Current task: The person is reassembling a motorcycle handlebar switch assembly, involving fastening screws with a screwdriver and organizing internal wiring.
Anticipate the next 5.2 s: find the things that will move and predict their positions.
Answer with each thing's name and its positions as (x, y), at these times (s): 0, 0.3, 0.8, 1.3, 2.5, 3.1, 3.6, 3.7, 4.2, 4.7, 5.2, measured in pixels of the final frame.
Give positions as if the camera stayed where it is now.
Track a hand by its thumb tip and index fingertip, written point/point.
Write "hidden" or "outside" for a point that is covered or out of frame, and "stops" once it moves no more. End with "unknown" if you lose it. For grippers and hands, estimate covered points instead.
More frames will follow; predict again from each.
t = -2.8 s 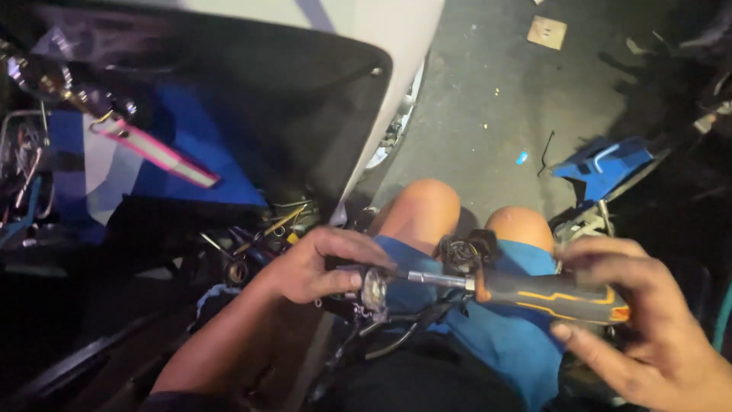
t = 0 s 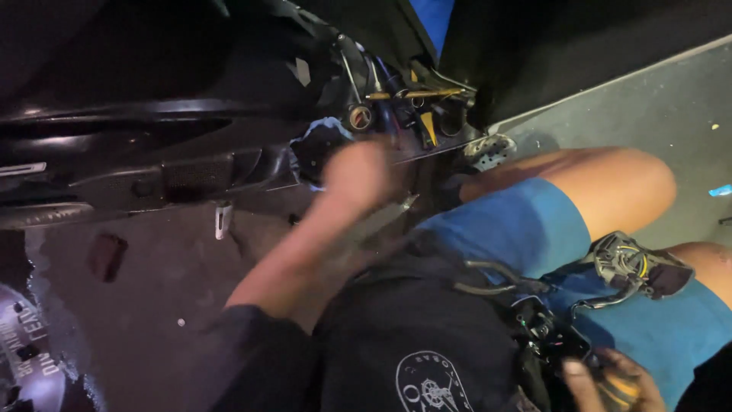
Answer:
grey and orange screwdriver: (615, 387) (579, 332) (502, 255) (468, 238) (525, 227) (518, 191) (522, 207) (523, 207) (518, 204) (498, 200) (466, 198)
black handlebar switch assembly with wires: (549, 338) (523, 298) (461, 215) (433, 193) (473, 177) (458, 151) (463, 163) (462, 161) (463, 173) (435, 162) (406, 156)
left hand: (395, 171)/(387, 168) (258, 171)/(266, 179) (374, 208)/(375, 196) (437, 201)/(432, 212) (507, 235)/(503, 189) (140, 206)/(141, 191) (138, 196)/(130, 184) (125, 197)/(121, 182) (138, 179)/(140, 183) (350, 196)/(345, 182) (423, 166)/(417, 183)
right hand: (569, 360)/(596, 354) (537, 318)/(565, 305) (464, 243)/(493, 221) (438, 232)/(465, 209) (497, 228)/(511, 195) (481, 183)/(478, 178) (486, 201)/(487, 176) (482, 194)/(475, 198) (480, 204)/(494, 171) (459, 195)/(474, 170) (428, 199)/(449, 171)

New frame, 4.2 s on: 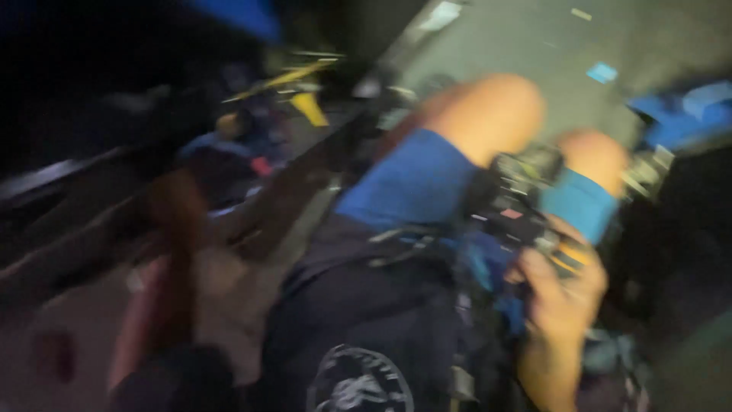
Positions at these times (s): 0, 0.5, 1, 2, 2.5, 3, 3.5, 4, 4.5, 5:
grey and orange screwdriver: (568, 256) (546, 249) (512, 243) (497, 234) (485, 244) (562, 270) (562, 255) (557, 245) (559, 240) (558, 235)
black handlebar switch assembly with wires: (512, 215) (484, 202) (455, 193) (440, 190) (434, 184) (425, 170) (432, 166) (429, 166) stops
left hand: (209, 180)/(210, 183) (395, 225)/(392, 211) (471, 205)/(463, 221) (460, 203)/(463, 210) (449, 233)/(456, 195) (432, 190)/(425, 172) (439, 190)/(431, 165) (437, 193)/(431, 164) (440, 198)/(432, 174) (440, 198)/(433, 176)
right hand: (527, 250)/(546, 218) (505, 238)/(525, 215) (472, 238)/(497, 213) (460, 233)/(483, 208) (460, 250)/(476, 199) (530, 281)/(549, 248) (567, 286)/(611, 267) (558, 276)/(595, 250) (585, 269)/(606, 241) (585, 288)/(601, 229)

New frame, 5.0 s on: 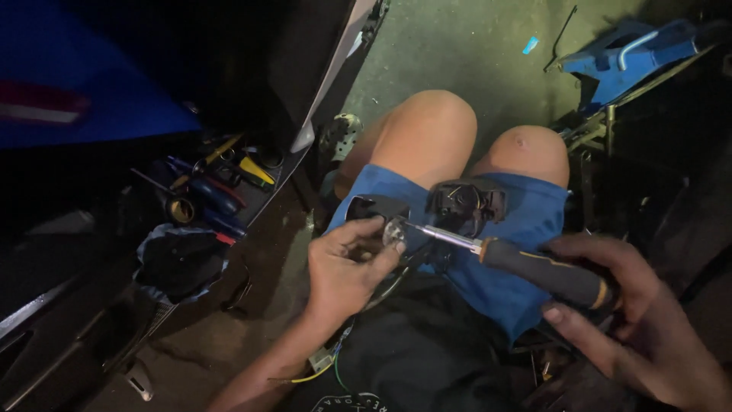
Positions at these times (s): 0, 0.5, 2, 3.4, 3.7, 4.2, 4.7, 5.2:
grey and orange screwdriver: (517, 262) (523, 268) (521, 281) (526, 247) (521, 246) (522, 251) (514, 273) (503, 282)
left hand: (399, 244)/(386, 223) (401, 249)/(389, 231) (395, 238)/(385, 246) (376, 222)/(370, 221) (373, 226)/(370, 225) (380, 232)/(377, 233) (378, 238)/(378, 239) (373, 235)/(375, 224)
right hand: (556, 313)/(556, 249) (556, 310)/(558, 259) (557, 336)/(560, 275) (550, 278)/(581, 218) (548, 282)/(570, 207) (561, 288)/(569, 252) (568, 321)/(543, 286) (537, 351)/(542, 262)

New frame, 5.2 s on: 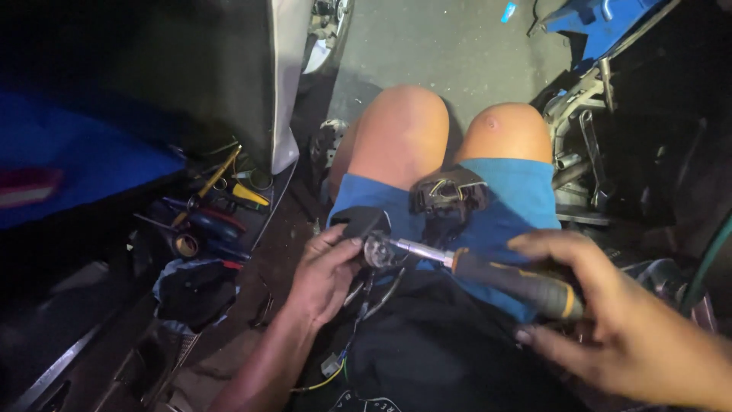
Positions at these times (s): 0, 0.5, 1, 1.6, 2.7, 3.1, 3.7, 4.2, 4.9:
grey and orange screwdriver: (486, 272) (488, 271) (483, 262) (498, 273) (489, 264) (495, 270) (492, 265) (500, 267) (517, 226)
black handlebar switch assembly with wires: (366, 233) (368, 238) (366, 236) (370, 239) (366, 237) (368, 238) (368, 237) (371, 236) (434, 226)
left hand: (359, 242)/(359, 231) (371, 250)/(372, 244) (369, 246)/(369, 238) (381, 259)/(387, 240) (374, 254)/(379, 237) (378, 257)/(385, 241) (379, 256)/(384, 239) (384, 249)/(387, 244) (440, 232)/(441, 215)
right hand: (529, 339)/(520, 248) (537, 308)/(515, 261) (553, 319)/(517, 272) (543, 280)/(520, 268) (545, 279)/(525, 271) (528, 298)/(520, 262) (524, 298)/(514, 258) (523, 296)/(514, 271) (483, 259)/(508, 236)

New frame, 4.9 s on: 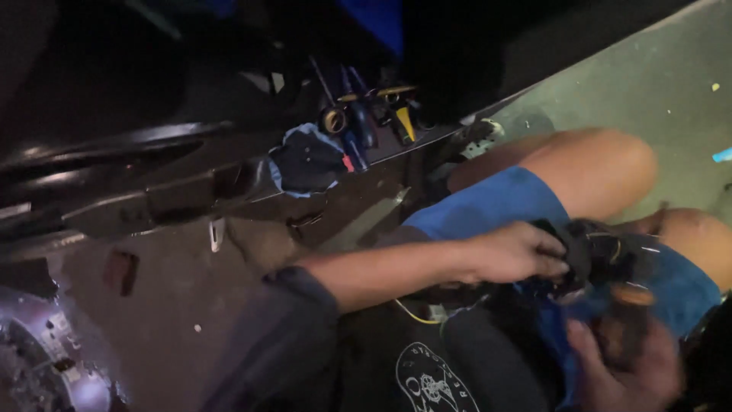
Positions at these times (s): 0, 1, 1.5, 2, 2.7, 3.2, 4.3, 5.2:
grey and orange screwdriver: (627, 318) (636, 285) (627, 287) (628, 291) (620, 283) (625, 291) (619, 282) (648, 309)
black handlebar switch assembly with wires: (563, 261) (556, 260) (560, 261) (560, 265) (556, 258) (562, 264) (556, 255) (576, 275)
left hand: (570, 269)/(573, 257) (295, 198)/(288, 185) (309, 169)/(302, 155) (302, 151)/(298, 153) (329, 161)/(322, 156) (374, 176)/(372, 177) (552, 281)/(550, 277) (566, 303)/(574, 295)
right hand: (568, 320)/(607, 320) (588, 298)/(622, 294) (587, 298)/(615, 272) (587, 300)/(606, 279) (579, 290)/(600, 281) (583, 299)/(605, 288) (578, 292)/(594, 288) (582, 316)/(606, 306)

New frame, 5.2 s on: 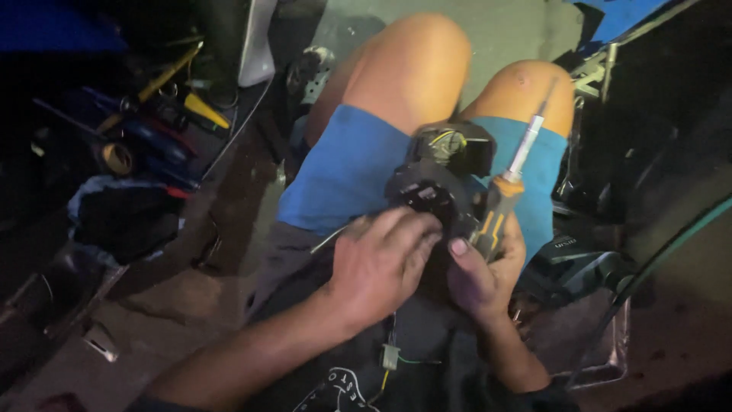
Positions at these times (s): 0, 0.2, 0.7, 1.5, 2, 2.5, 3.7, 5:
grey and orange screwdriver: (503, 198) (577, 198) (699, 206) (588, 165) (544, 144) (534, 143) (528, 155) (484, 298)
black handlebar switch assembly with wires: (431, 199) (495, 203) (573, 170) (502, 143) (462, 134) (442, 149) (438, 158) (366, 217)
left hand: (434, 235)/(439, 220) (474, 245)/(485, 230) (551, 223)/(559, 206) (507, 196)/(521, 187) (457, 184)/(471, 170) (446, 189)/(457, 170) (432, 195)/(450, 187) (364, 262)/(353, 229)
right hand: (451, 241)/(471, 213) (509, 254)/(550, 182) (587, 248)/(599, 196) (510, 201)/(539, 162) (487, 192)/(499, 150) (479, 190)/(493, 162) (460, 203)/(482, 163) (490, 341)/(494, 286)

